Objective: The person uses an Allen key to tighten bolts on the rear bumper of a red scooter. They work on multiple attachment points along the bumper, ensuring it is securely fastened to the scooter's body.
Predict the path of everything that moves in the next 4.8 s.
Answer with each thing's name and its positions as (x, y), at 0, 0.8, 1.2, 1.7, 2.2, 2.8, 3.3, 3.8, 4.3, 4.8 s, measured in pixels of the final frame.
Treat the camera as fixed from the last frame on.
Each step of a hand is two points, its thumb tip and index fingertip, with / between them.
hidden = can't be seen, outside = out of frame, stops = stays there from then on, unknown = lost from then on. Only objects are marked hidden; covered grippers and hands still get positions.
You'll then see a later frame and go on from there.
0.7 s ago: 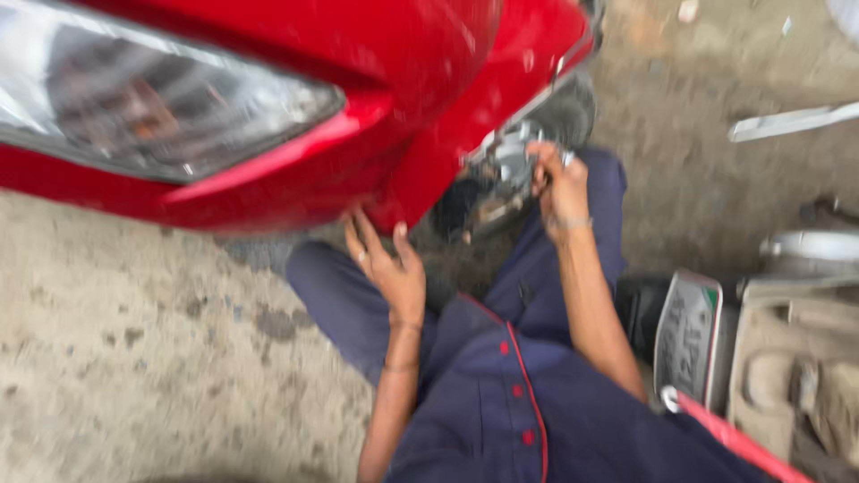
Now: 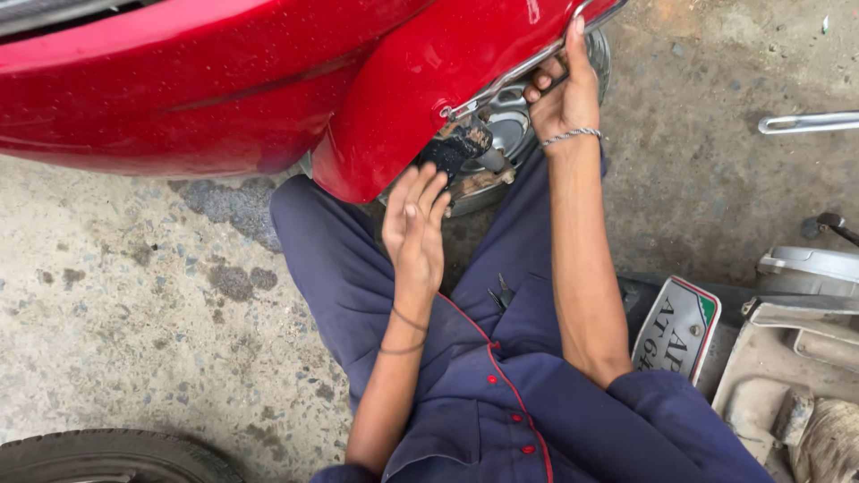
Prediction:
left hand: (403, 200)/(406, 173) (370, 178)/(385, 153) (408, 167)/(418, 152) (492, 78)/(491, 69) (485, 80)/(496, 75) (478, 82)/(497, 70) (504, 46)/(511, 39) (499, 35)/(502, 17) (499, 41)/(502, 23) (454, 117)/(475, 88)
right hand: (585, 26)/(563, 55) (574, 39)/(557, 47) (578, 32)/(561, 41) (554, 19)/(546, 35) (558, 23)/(543, 37) (555, 29)/(543, 42) (552, 30)/(545, 50) (551, 28)/(545, 42) (550, 38)/(542, 52) (549, 31)/(544, 46)

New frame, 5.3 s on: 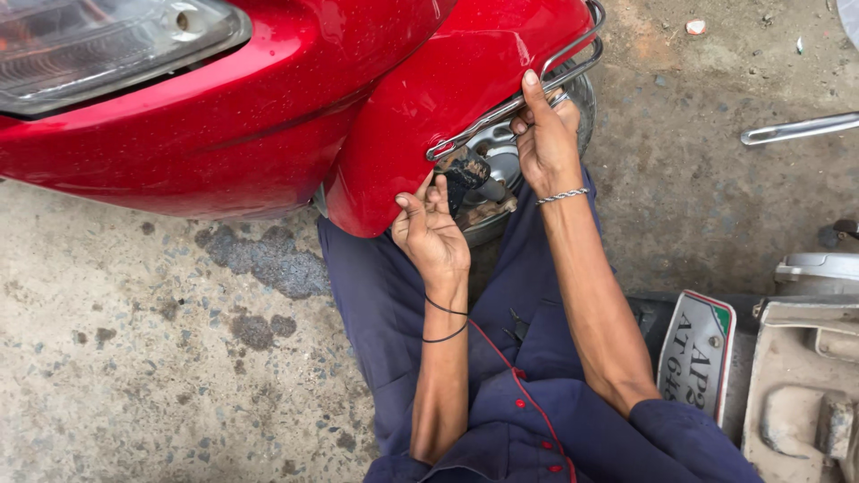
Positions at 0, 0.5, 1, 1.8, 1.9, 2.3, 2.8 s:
chrome bumper guard rail: (518, 102) (519, 106) (516, 104) (528, 82) (528, 82) (530, 85) (527, 91)
left hand: (400, 194)/(429, 182) (402, 198)/(432, 182) (391, 203)/(418, 192) (346, 212)/(384, 176) (345, 212)/(384, 177) (351, 224)/(386, 180) (459, 183)/(468, 160)
right hand: (532, 77)/(529, 87) (536, 78)/(534, 86) (535, 75)/(532, 86) (505, 70)/(511, 79) (504, 72)/(513, 80) (551, 64)/(539, 90) (601, 37)/(580, 61)

